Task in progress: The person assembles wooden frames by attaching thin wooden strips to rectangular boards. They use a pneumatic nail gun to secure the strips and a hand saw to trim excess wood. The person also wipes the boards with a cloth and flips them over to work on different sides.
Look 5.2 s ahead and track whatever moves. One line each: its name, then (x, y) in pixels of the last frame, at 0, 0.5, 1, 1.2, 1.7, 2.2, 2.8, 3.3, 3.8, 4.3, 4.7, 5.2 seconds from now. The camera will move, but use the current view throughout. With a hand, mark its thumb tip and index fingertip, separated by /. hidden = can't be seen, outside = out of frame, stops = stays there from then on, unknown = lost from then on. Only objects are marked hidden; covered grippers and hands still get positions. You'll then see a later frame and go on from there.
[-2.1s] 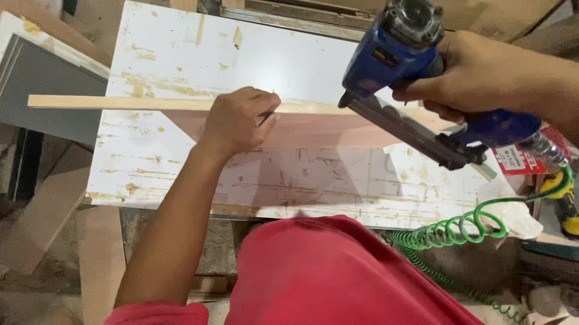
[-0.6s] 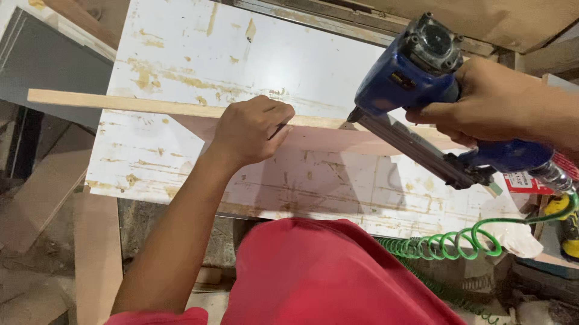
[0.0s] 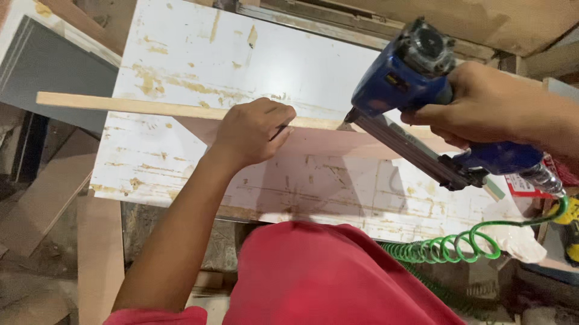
blue pneumatic nail gun: (432, 107) (380, 87) (348, 82) (348, 85) (348, 86) (349, 86) (348, 83) (351, 66) (298, 59) (288, 57) (286, 59) (289, 54)
gray laminated plywood board with notched corners: (312, 142) (305, 139) (294, 138) (296, 140) (295, 141) (294, 140) (296, 141) (294, 142) (290, 135) stops
thin wooden strip: (297, 122) (262, 108) (255, 110) (258, 111) (256, 112) (256, 113) (254, 114) (252, 109) (237, 95) (232, 96) (231, 97) (237, 102)
left hand: (286, 131)/(283, 127) (243, 119)/(232, 113) (239, 123)/(236, 117) (241, 123)/(234, 118) (239, 123)/(235, 119) (239, 124)/(236, 119) (239, 125)/(232, 123) (233, 118)/(231, 89) (204, 100)/(195, 100) (205, 103)/(194, 105) (206, 105)/(193, 105) (205, 110)/(193, 111)
right hand: (405, 120)/(460, 145) (363, 106)/(418, 132) (336, 104)/(381, 115) (338, 104)/(385, 119) (340, 107)/(386, 119) (340, 109)/(377, 119) (339, 104)/(389, 118) (338, 89)/(378, 101) (288, 77)/(334, 94) (277, 75)/(327, 93) (276, 79)/(323, 94) (278, 71)/(320, 89)

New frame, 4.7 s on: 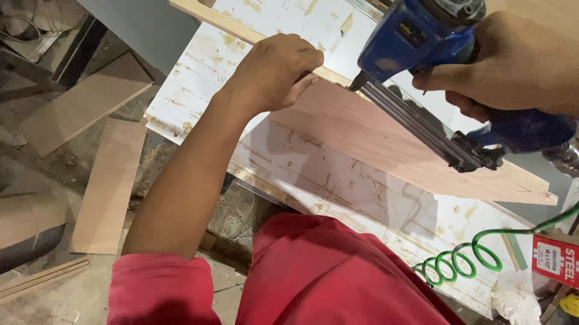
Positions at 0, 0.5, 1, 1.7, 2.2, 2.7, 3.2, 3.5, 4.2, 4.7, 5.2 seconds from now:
blue pneumatic nail gun: (443, 66) (452, 63) (446, 67) (495, 84) (403, 47) (347, 28) (347, 25) (346, 28) (352, 25) (384, 24) (524, 238)
gray laminated plywood board with notched corners: (380, 139) (381, 140) (380, 140) (387, 144) (359, 128) (340, 123) (336, 121) (335, 119) (334, 122) (341, 118) (392, 122)
thin wooden strip: (342, 81) (345, 87) (344, 88) (360, 89) (359, 96) (355, 95) (350, 92) (349, 90) (357, 101) (333, 84) (382, 86)
left hand: (311, 80)/(302, 75) (308, 84)/(300, 81) (309, 84)/(300, 82) (290, 70)/(304, 47) (288, 75)/(282, 66) (288, 80)/(285, 67) (282, 79)/(279, 70) (279, 81)/(282, 61) (275, 89)/(285, 64) (278, 86)/(285, 62) (315, 103)/(338, 72)
right hand: (416, 82)/(469, 116) (424, 74)/(469, 109) (420, 82)/(478, 121) (455, 102)/(482, 113) (385, 81)/(429, 120) (346, 72)/(379, 91) (349, 71)/(373, 74) (348, 74)/(377, 87) (349, 68)/(370, 74) (371, 67)/(403, 92) (480, 256)/(494, 263)

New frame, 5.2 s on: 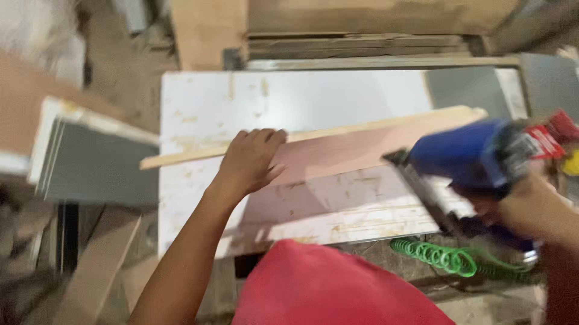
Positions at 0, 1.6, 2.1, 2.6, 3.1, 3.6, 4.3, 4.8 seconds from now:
blue pneumatic nail gun: (470, 176) hidden hidden hidden (459, 179) stops
gray laminated plywood board with notched corners: (339, 152) (384, 172) (376, 173) (360, 183) (351, 188) (379, 193) (331, 186) (320, 199)
thin wooden strip: (317, 134) (386, 204) (368, 200) (334, 207) (315, 211) (352, 238) (325, 245) (319, 258)
left hand: (282, 172)/(282, 144) (298, 232)/(288, 203) (296, 224)/(289, 199) (180, 239)/(143, 250) (198, 233)/(156, 245) (202, 252)/(228, 234) (229, 283)/(235, 281) (248, 295)/(254, 300)

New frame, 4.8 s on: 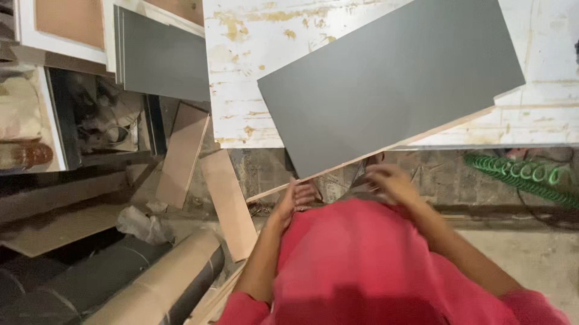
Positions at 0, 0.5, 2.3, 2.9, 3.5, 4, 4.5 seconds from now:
gray laminated plywood board with notched corners: (389, 77) (374, 85) hidden (370, 63) (377, 51) stops
thin wooden strip: (375, 153) (369, 153) hidden (400, 126) (398, 120) stops
left hand: (295, 182)/(303, 188) (282, 187)/(280, 181) unknown
right hand: (373, 171)/(372, 165) (311, 167)/(314, 169) (370, 216)/(371, 211) (349, 199)/(348, 195) (375, 205)/(375, 203) (363, 149)/(364, 148) (365, 135)/(366, 134)

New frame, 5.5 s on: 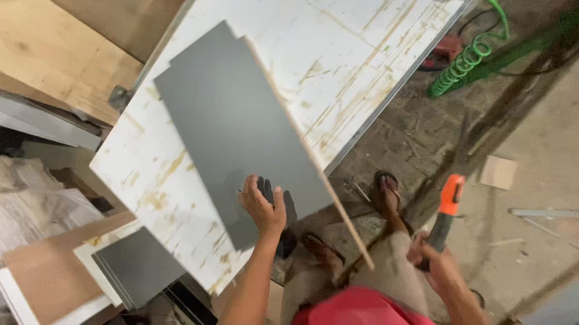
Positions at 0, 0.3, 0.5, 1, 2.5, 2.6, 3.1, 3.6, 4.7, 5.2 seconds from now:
gray laminated plywood board with notched corners: (240, 135) (253, 123) (249, 142) (192, 131) (243, 182) (248, 179) (244, 193) (245, 182) stops
thin wooden strip: (309, 152) (330, 136) (328, 151) (244, 110) (299, 286) (300, 284) (292, 299) stops
hand saw with orange and black handle: (451, 194) (393, 133) (351, 138) (269, 72) outside outside outside outside outside outside
left hand: (277, 189)/(258, 178) (264, 228)/(243, 218) (276, 237)/(256, 225) (270, 223)/(263, 205) (294, 271)/(301, 267) (295, 273)/(302, 265) (279, 290)/(308, 266) (279, 289)/(310, 257) stops
right hand: (411, 244)/(418, 243) (372, 196)/(379, 193) (347, 200)/(355, 201) (315, 205)/(344, 183) outside outside outside outside outside outside

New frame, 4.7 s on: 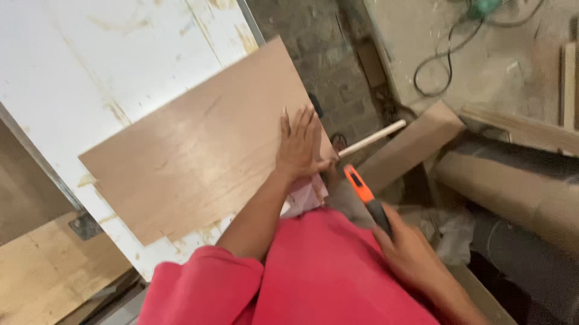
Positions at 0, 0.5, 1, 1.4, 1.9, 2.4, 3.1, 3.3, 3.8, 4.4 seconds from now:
thin wooden strip: (344, 153) (343, 151) (343, 148) (345, 148) (351, 146) (358, 150) (368, 157) (367, 161) (370, 161) (375, 144)
hand saw with orange and black handle: (357, 183) (361, 192) (351, 167) (352, 170) (359, 176) (359, 180) (353, 188) (352, 191) (352, 193) (356, 188)
left hand: (330, 162)/(316, 113) (330, 162)/(316, 115) (332, 161)/(315, 113) (332, 161)/(317, 114) (385, 133)/(371, 118) (381, 147)/(378, 143) (380, 165)/(373, 157) (377, 165)/(368, 160) (374, 170)/(364, 166) (368, 155)/(365, 152)
right hand: (376, 229)/(376, 205) (379, 238)/(376, 209) (374, 218)/(365, 194) (367, 218)/(365, 197) (376, 225)/(370, 203) (375, 231)/(368, 203) (365, 236)/(364, 211) (363, 236)/(361, 211) (363, 237)/(361, 218) (367, 235)/(366, 211)

